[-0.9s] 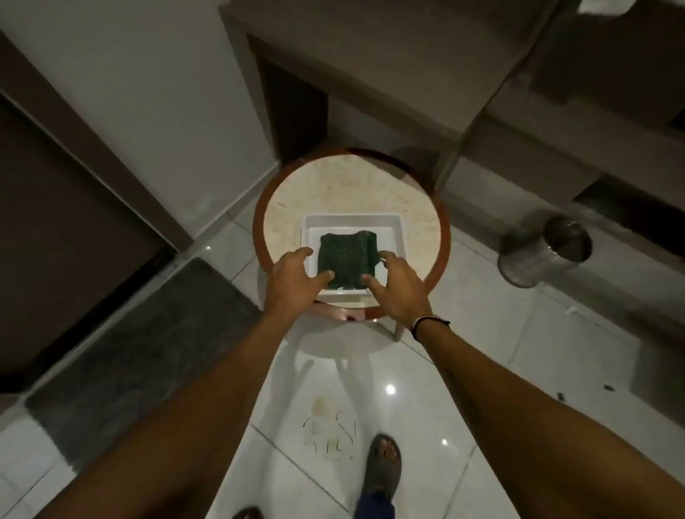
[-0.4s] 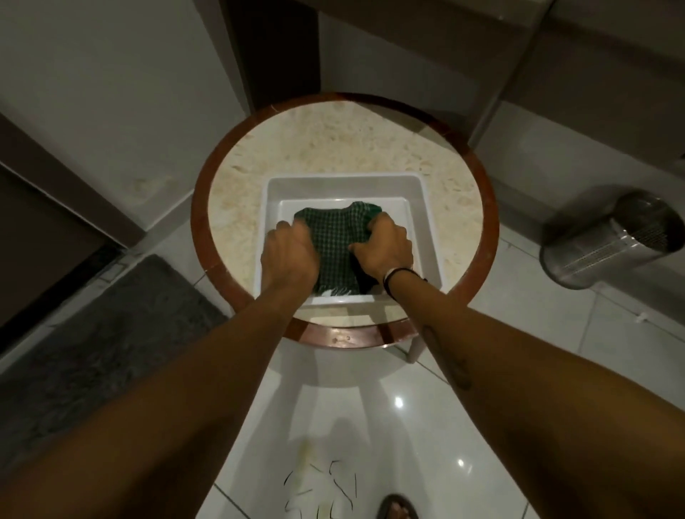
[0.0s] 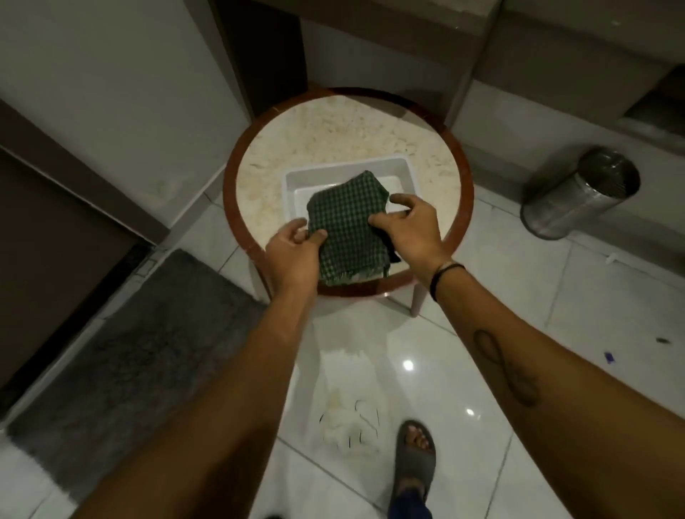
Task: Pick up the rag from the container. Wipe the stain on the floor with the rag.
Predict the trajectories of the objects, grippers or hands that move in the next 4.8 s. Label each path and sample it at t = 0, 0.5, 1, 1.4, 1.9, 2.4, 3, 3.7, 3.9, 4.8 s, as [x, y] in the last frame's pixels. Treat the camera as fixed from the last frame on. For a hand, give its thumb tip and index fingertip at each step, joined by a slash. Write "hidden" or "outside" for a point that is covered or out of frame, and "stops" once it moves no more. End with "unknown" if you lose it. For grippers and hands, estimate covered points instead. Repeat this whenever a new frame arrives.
green checkered rag: [349, 229] [320, 493] [337, 479] [345, 437] [337, 424] [335, 418] [360, 444] [366, 414] [354, 465] [377, 422]
left hand: [322, 236]/[310, 222] [290, 494]/[291, 487] [317, 472]/[316, 463] [307, 477]/[303, 429] [311, 475]/[300, 413] [312, 475]/[300, 412] [309, 475]/[298, 411] [312, 478]/[301, 412] [310, 480]/[312, 417] [310, 478]/[311, 419]
right hand: [373, 217]/[388, 201] [350, 504]/[348, 486] [352, 480]/[366, 464] [327, 448]/[340, 423] [320, 440]/[330, 411] [323, 428]/[329, 404] [345, 454]/[350, 430] [348, 417]/[360, 397] [339, 478]/[344, 450] [358, 428]/[370, 408]

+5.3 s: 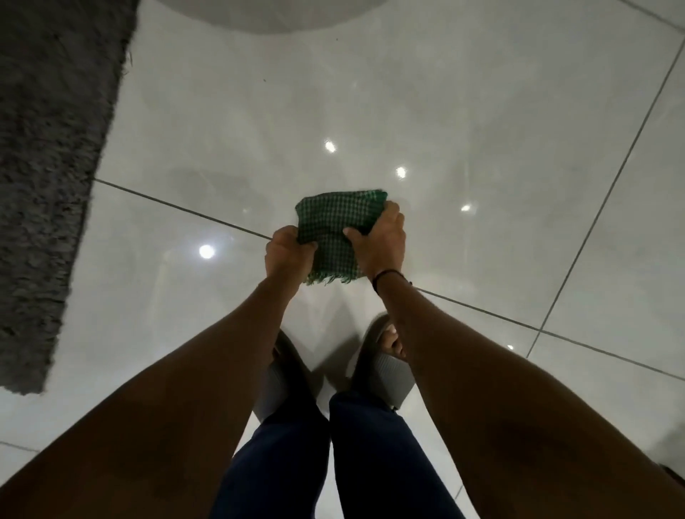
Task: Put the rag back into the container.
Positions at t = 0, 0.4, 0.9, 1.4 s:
green checkered rag: [338, 233] [271, 144] hidden hidden
left hand: [311, 244]/[305, 242] [197, 157]/[197, 139] unknown
right hand: [348, 232]/[380, 210] [324, 135]/[323, 137] unknown

